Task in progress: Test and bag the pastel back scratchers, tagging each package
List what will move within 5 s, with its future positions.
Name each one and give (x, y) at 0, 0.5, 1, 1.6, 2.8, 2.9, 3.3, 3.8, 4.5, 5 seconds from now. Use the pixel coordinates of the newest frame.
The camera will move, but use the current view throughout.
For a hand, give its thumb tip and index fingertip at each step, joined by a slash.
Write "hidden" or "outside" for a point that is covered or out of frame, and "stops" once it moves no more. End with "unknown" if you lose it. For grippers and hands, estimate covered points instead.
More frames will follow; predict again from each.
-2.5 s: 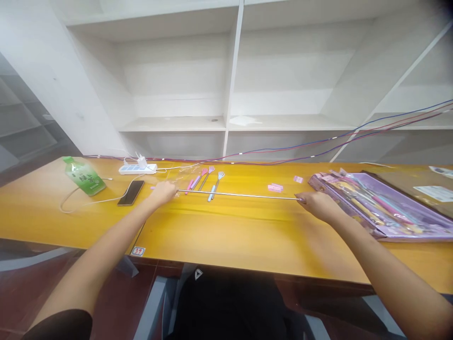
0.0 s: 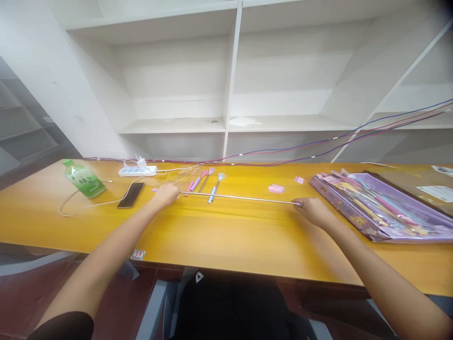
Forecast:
purple telescopic back scratcher: (237, 197) (229, 188) (227, 190) (227, 195) (252, 189) (253, 190) (253, 190) (254, 189) (250, 205) (248, 207)
clear plastic bag: hidden hidden hidden hidden hidden hidden (176, 183) (168, 179) (227, 199) (226, 207)
left hand: (175, 195)/(174, 195) (222, 190)/(223, 192) (222, 194)/(223, 195) (221, 197)/(221, 199) (187, 187)/(183, 182) (185, 190)/(180, 183) (184, 189)/(178, 185) (179, 176)/(178, 173) (224, 200)/(224, 202) (221, 197)/(212, 190)
right hand: (300, 205)/(302, 212) (235, 190)/(232, 192) (235, 193)/(231, 195) (235, 198)/(232, 202) (242, 190)/(238, 197) (243, 190)/(239, 197) (243, 190)/(238, 197) (243, 189)/(239, 195) (232, 200)/(242, 200) (234, 203)/(236, 211)

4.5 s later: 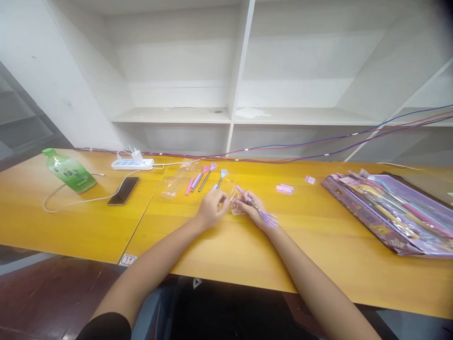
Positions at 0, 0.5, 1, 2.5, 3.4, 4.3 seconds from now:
purple telescopic back scratcher: (256, 208) (255, 210) (271, 198) (247, 210) (243, 213) (241, 219)
clear plastic bag: (231, 200) (229, 209) (222, 223) (209, 252) (194, 244) (186, 243)
left hand: (227, 201)/(227, 203) (223, 198)/(213, 189) (223, 216)/(234, 195) (232, 205)/(234, 204) (233, 208)/(230, 208) (234, 213)/(232, 211)
right hand: (236, 202)/(247, 202) (239, 206)/(241, 214) (276, 184)/(263, 200) (246, 209)/(247, 214) (243, 213)/(243, 220) (240, 221)/(241, 225)

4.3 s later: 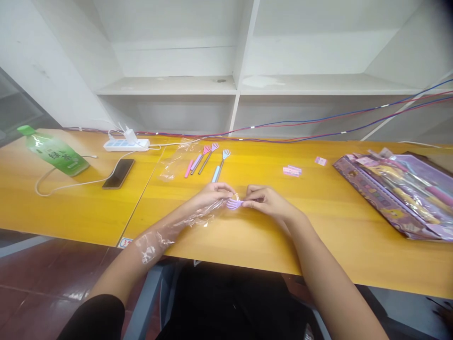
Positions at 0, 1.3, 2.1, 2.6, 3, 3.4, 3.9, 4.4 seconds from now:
purple telescopic back scratcher: (243, 202) (247, 207) (245, 206) (246, 201) (237, 200) (241, 195) (234, 200) (230, 202)
clear plastic bag: (184, 227) (204, 227) (195, 229) (195, 220) (193, 219) (198, 223) (199, 223) (207, 221)
left hand: (235, 196)/(234, 194) (233, 207)/(241, 197) (233, 214)/(241, 202) (233, 204)/(238, 190) (235, 198)/(237, 188) (236, 196)/(236, 189) (237, 195)/(237, 189) (237, 191)/(235, 187)
right hand: (242, 205)/(243, 209) (247, 212)/(247, 213) (247, 211)/(250, 203) (254, 200)/(261, 195) (251, 197)/(254, 190) (262, 173)/(261, 174) (255, 176)/(251, 177) (252, 180)/(253, 180)

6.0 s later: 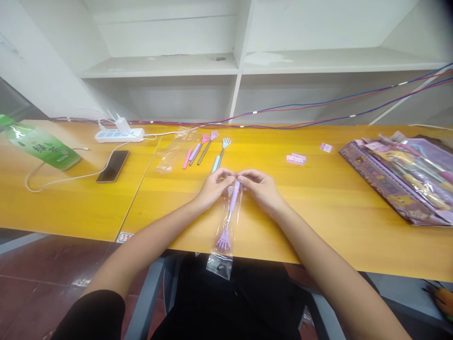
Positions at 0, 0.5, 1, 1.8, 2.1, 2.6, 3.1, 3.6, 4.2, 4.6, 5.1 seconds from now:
purple telescopic back scratcher: (230, 213) (230, 213) (231, 215) (232, 214) (230, 214) (228, 210) (236, 209) (250, 176) (202, 199) (247, 225) (238, 221)
clear plastic bag: (227, 226) (226, 226) (228, 226) (229, 225) (226, 226) (224, 223) (234, 222) (244, 183) (205, 195) (246, 221) (238, 217)
left hand: (237, 178)/(234, 177) (238, 182)/(233, 176) (239, 182)/(234, 177) (237, 180)/(234, 182) (241, 185)/(234, 174) (240, 181)/(235, 180) (236, 175)/(233, 181) (246, 200)/(249, 181) (223, 160)/(222, 179) (234, 173)/(234, 175) (237, 180)/(237, 174)
right hand: (238, 178)/(238, 177) (239, 179)/(239, 178) (241, 177)/(241, 176) (240, 181)/(238, 176) (238, 185)/(239, 184) (240, 182)/(246, 184) (244, 175)/(246, 186) (273, 154)/(275, 169) (242, 177)/(236, 166) (241, 176)/(245, 170) (239, 180)/(240, 175)

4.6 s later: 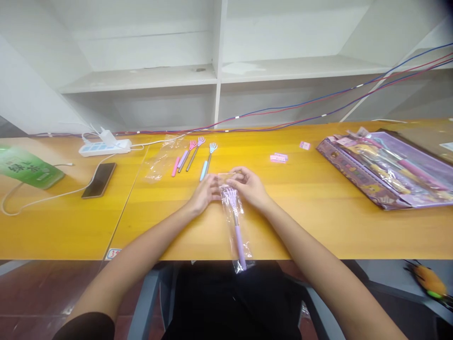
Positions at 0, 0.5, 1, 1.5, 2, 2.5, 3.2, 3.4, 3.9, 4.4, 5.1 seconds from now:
purple telescopic back scratcher: (236, 228) (228, 225) (224, 230) (223, 234) (222, 240) (224, 238) (223, 240) (223, 239) (223, 235) stops
clear plastic bag: (235, 224) (228, 221) (225, 228) stops
pink paper tag: (279, 158) (279, 158) (279, 158) (279, 158) (279, 158) (274, 159) (284, 156) (287, 150) (227, 174) (225, 178) (225, 180)
left hand: (220, 178)/(221, 180) (223, 184)/(224, 178) (223, 187)/(223, 179) (223, 184)/(223, 180) (225, 188)/(233, 187) (223, 192)/(229, 177) (222, 191)/(230, 178) (223, 188)/(229, 178) (214, 177)/(225, 176) (212, 175)/(225, 174) (210, 175)/(226, 175)
right hand: (227, 180)/(230, 174) (226, 184)/(227, 179) (224, 185)/(224, 189) (225, 188)/(226, 191) (234, 172)/(234, 172) (273, 161)/(275, 155) (286, 151)/(287, 153) (295, 145)/(296, 147) (230, 174)/(234, 168) (229, 177)/(232, 176) (231, 178)/(235, 178)

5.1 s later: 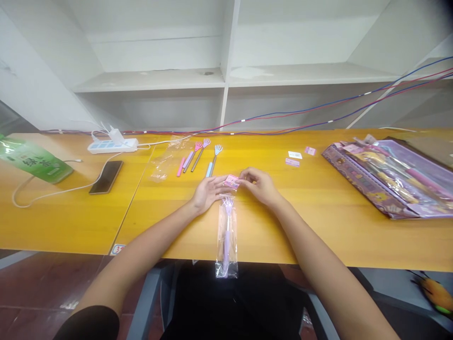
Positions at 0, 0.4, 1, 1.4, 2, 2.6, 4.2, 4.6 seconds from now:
purple telescopic back scratcher: (227, 236) (228, 237) (228, 238) (227, 236) (226, 226) (227, 232) (228, 225) (234, 201)
clear plastic bag: (227, 230) (228, 231) (228, 232) (227, 230) (226, 224) (226, 227) (228, 220) (231, 195)
pink paper tag: (231, 181) (230, 185) (228, 189) (228, 189) (228, 180) (230, 183) (225, 183) (220, 175)
left hand: (216, 176)/(232, 177) (216, 176)/(232, 176) (216, 176)/(231, 175) (229, 185)/(229, 168) (226, 181)/(228, 179) (230, 183)/(227, 187) (223, 184)/(213, 183) (216, 175)/(217, 172)
right hand: (237, 180)/(240, 180) (235, 183)/(235, 183) (235, 185)/(228, 181) (232, 182)/(231, 174) (235, 185)/(229, 187) (231, 183)/(234, 188) (239, 177)/(239, 181) (238, 220)/(238, 198)

